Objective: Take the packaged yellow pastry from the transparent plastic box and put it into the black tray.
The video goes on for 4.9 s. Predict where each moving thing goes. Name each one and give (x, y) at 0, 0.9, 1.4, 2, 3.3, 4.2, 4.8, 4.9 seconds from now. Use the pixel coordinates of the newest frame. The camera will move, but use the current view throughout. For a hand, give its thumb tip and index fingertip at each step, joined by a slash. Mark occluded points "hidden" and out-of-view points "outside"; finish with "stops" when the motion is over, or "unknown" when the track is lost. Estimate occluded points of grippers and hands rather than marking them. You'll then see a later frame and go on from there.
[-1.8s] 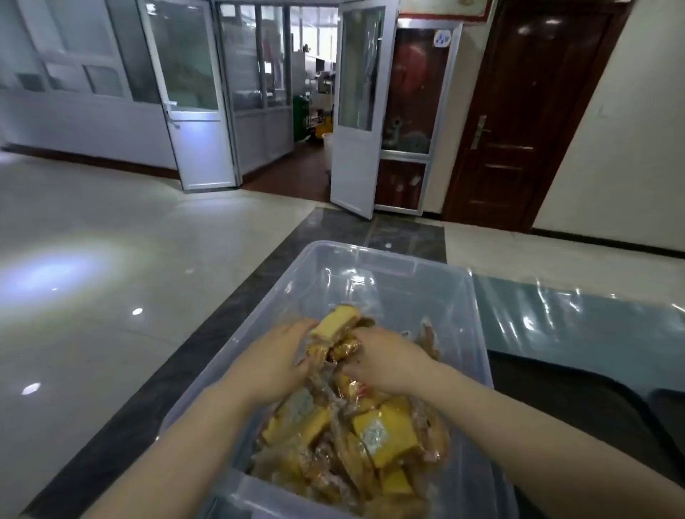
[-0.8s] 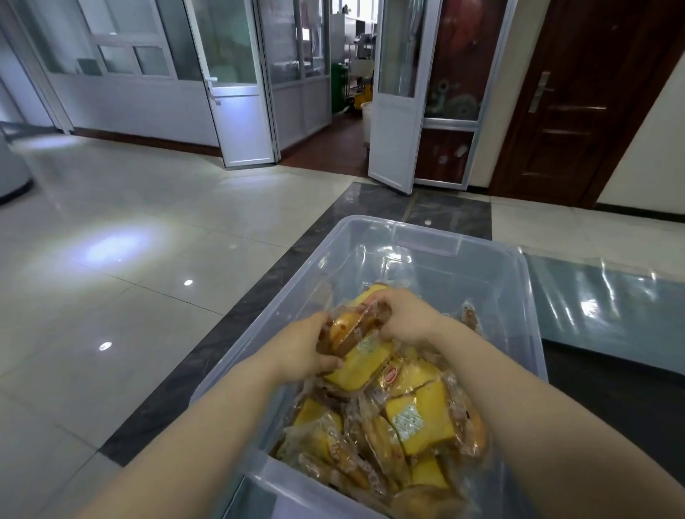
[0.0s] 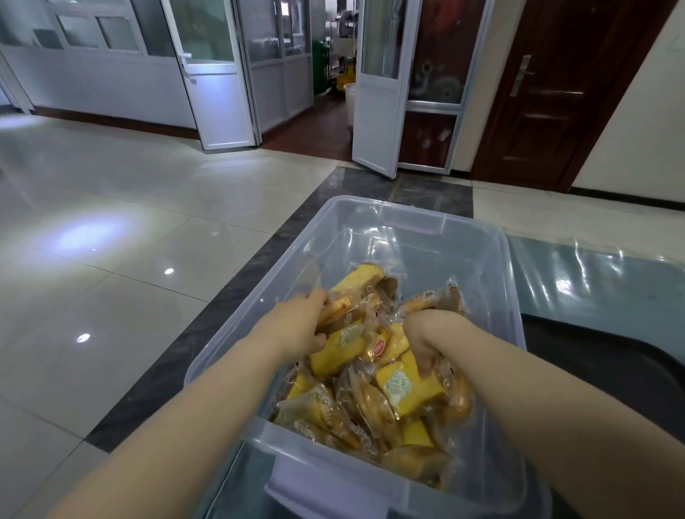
wrapped yellow pastries: (340, 336) (343, 309) (452, 309) outside outside stops
bunch of wrapped yellow pastries: (407, 380) (416, 320) (628, 383) outside hidden hidden hidden hidden
bunch of wrapped yellow pastries: hidden hidden hidden hidden hidden (405, 364) (394, 400) (406, 400)
left hand: (325, 333)/(329, 300) (320, 306)/(320, 302) (428, 308)/(416, 278) outside (546, 418)/(571, 381) (343, 345)/(351, 319) (327, 413)/(357, 396) (335, 409)/(357, 397)
right hand: (419, 377)/(420, 347) (432, 312)/(434, 309) (578, 341)/(679, 303) outside (589, 411)/(582, 402) (424, 424)/(425, 417) (409, 374)/(391, 367) (418, 365)/(400, 349)

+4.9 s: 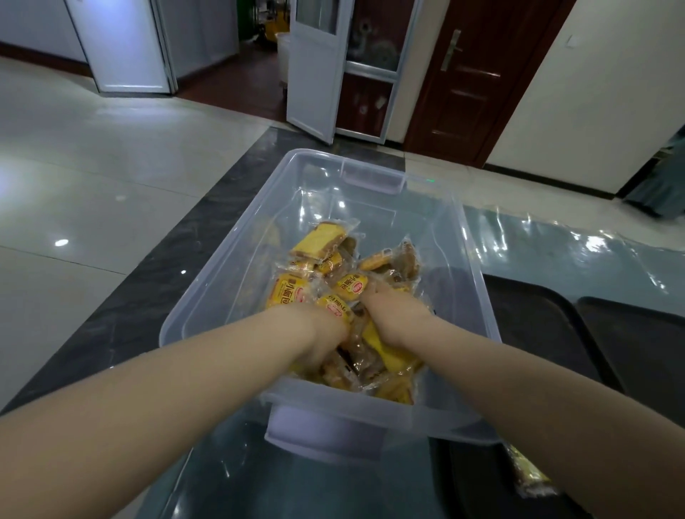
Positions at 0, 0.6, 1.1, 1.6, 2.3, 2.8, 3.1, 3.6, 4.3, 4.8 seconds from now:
bunch of wrapped yellow pastries: hidden (317, 314) (342, 276) (597, 291) (524, 394) (522, 402) stops
bunch of wrapped yellow pastries: (387, 345) (381, 315) (434, 268) outside (618, 438) (646, 434) stops
wrapped yellow pastry slice: hidden hidden hidden hidden hidden hidden hidden (294, 359) (288, 355) (347, 315)
left hand: (315, 362)/(333, 350) (299, 300)/(300, 293) (341, 275)/(339, 255) (606, 293)/(620, 253) (555, 423)/(556, 388) (593, 354)/(594, 302) (503, 310)/(504, 276) (297, 305)/(290, 275) (271, 288)/(252, 252) (280, 297)/(270, 250)
right hand: (386, 316)/(368, 303) (388, 293)/(382, 279) (422, 248)/(427, 222) outside (581, 418)/(570, 396) (572, 358)/(572, 338) (544, 310)/(566, 282) (326, 368)/(332, 346) (296, 358)/(288, 330) (354, 318)/(356, 285)

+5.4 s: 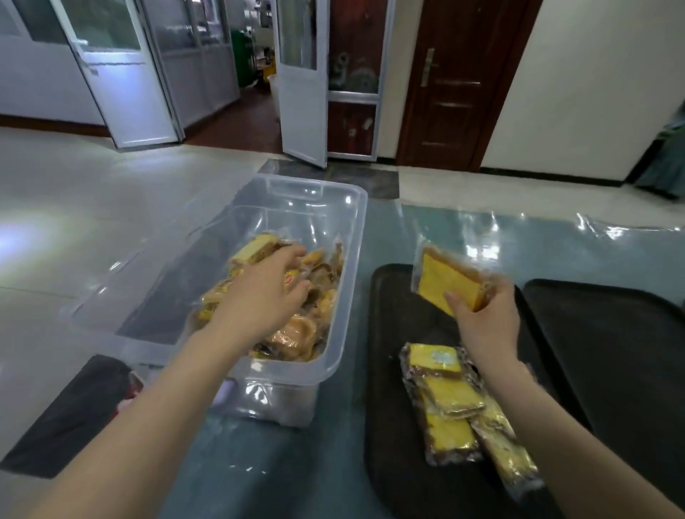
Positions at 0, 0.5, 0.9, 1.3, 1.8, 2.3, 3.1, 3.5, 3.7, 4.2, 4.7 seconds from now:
wrapped yellow pastry slice: (449, 282) (430, 373) stops
bunch of wrapped brown bread slices: hidden hidden hidden (208, 347) (208, 347) (219, 348) (222, 316) (256, 277) (270, 271) (254, 258) (232, 233)
left hand: (309, 279)/(306, 244) (311, 294)/(317, 268) (206, 293)/(213, 268) (152, 288)/(144, 240) (162, 301)/(156, 247) (161, 300)/(155, 243) (164, 294)/(168, 246) (231, 296)/(238, 287) (242, 323)/(261, 306) (236, 253)/(245, 249) (255, 254)/(239, 238)
right hand: (449, 287)/(476, 273) (426, 334)/(419, 324) (301, 266)/(288, 260) (214, 306)/(212, 298) (223, 355)/(224, 323) (246, 340)/(214, 334) (262, 318)/(243, 320) (303, 270)/(293, 274) (311, 267)/(301, 265) (286, 269)/(288, 260) (260, 234)/(273, 218)

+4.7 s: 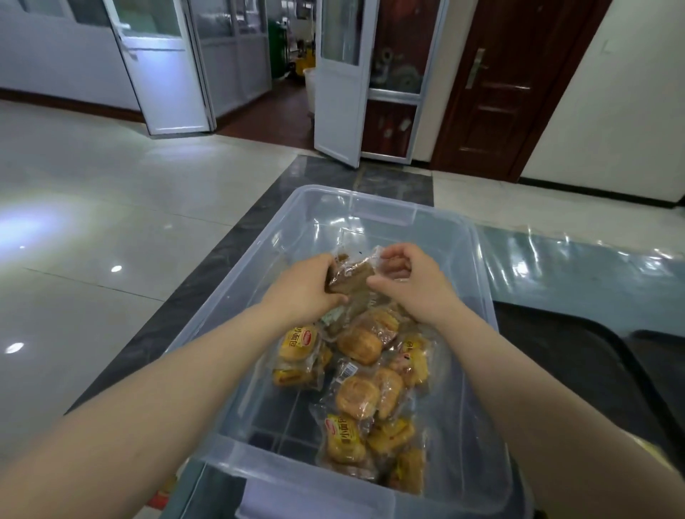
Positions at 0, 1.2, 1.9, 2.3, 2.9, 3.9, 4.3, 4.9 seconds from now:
bunch of wrapped brown bread slices: (351, 285) (332, 275) (517, 277) outside outside outside outside hidden
bunch of wrapped brown bread slices: hidden (396, 293) (562, 276) outside outside outside stops
left hand: (353, 298)/(340, 280) (326, 279)/(313, 259) (527, 302)/(507, 275) outside outside outside (568, 435)/(617, 422) (309, 307)/(324, 290)
right hand: (364, 277)/(380, 256) (415, 293)/(413, 288) (642, 291)/outside outside outside outside (674, 489)/(681, 466) (405, 338)/(401, 321)

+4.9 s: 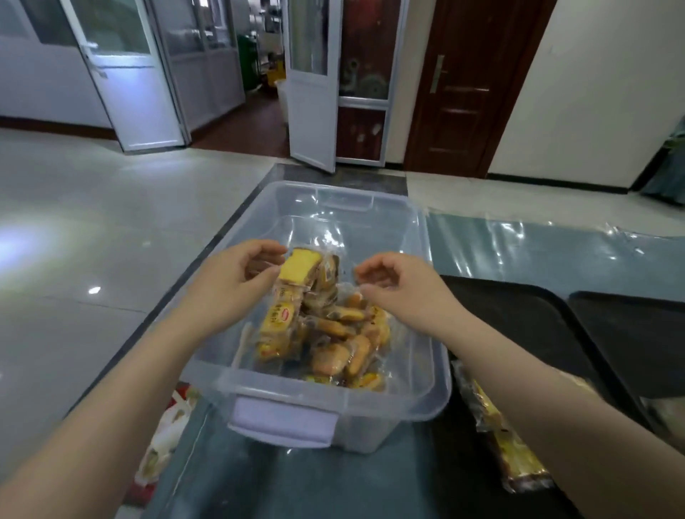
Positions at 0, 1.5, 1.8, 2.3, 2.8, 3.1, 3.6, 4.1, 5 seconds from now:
wrapped yellow pastry slice: (300, 266) (289, 287) (305, 280) (304, 274) (295, 244) (283, 225) (322, 205) (521, 288) (566, 381)
bunch of wrapped brown bread slices: hidden (338, 301) (369, 285) (345, 279) (332, 279) (349, 259) (424, 212) (586, 296) outside
left hand: (279, 267)/(289, 250) (311, 271)/(300, 234) (296, 297)/(305, 267) (292, 284)/(298, 266) (282, 237)/(289, 217) (263, 211)/(277, 191) (285, 194)/(304, 157) (496, 277)/(528, 245) (581, 431)/(600, 395)
right hand: (357, 286)/(353, 273) (333, 283)/(339, 275) (365, 265)/(360, 251) (355, 263)/(346, 257) (344, 265)/(341, 260) (362, 243)/(358, 237) (430, 232)/(452, 205) (646, 332)/(678, 310) outside

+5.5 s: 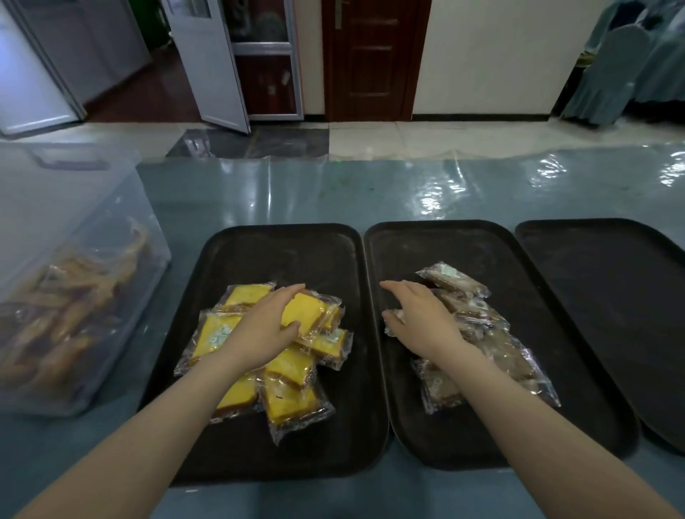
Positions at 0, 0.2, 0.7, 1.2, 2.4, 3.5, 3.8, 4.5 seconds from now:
bunch of small wrapped buns: outside outside outside outside outside (13, 303) (17, 304) outside
bunch of small wrapped buns: (89, 303) (89, 303) (89, 303) (89, 303) (70, 298) (77, 264) (75, 265) (33, 236)
left hand: (301, 321)/(303, 279) (267, 306)/(264, 258) outside outside outside (3, 341)/(64, 284) (23, 323)/(58, 296) outside
right hand: (385, 309)/(383, 277) (334, 299)/(328, 271) outside outside (63, 295)/(45, 294) (71, 251)/(69, 249) (71, 247)/(67, 247) (43, 227)/(25, 216)

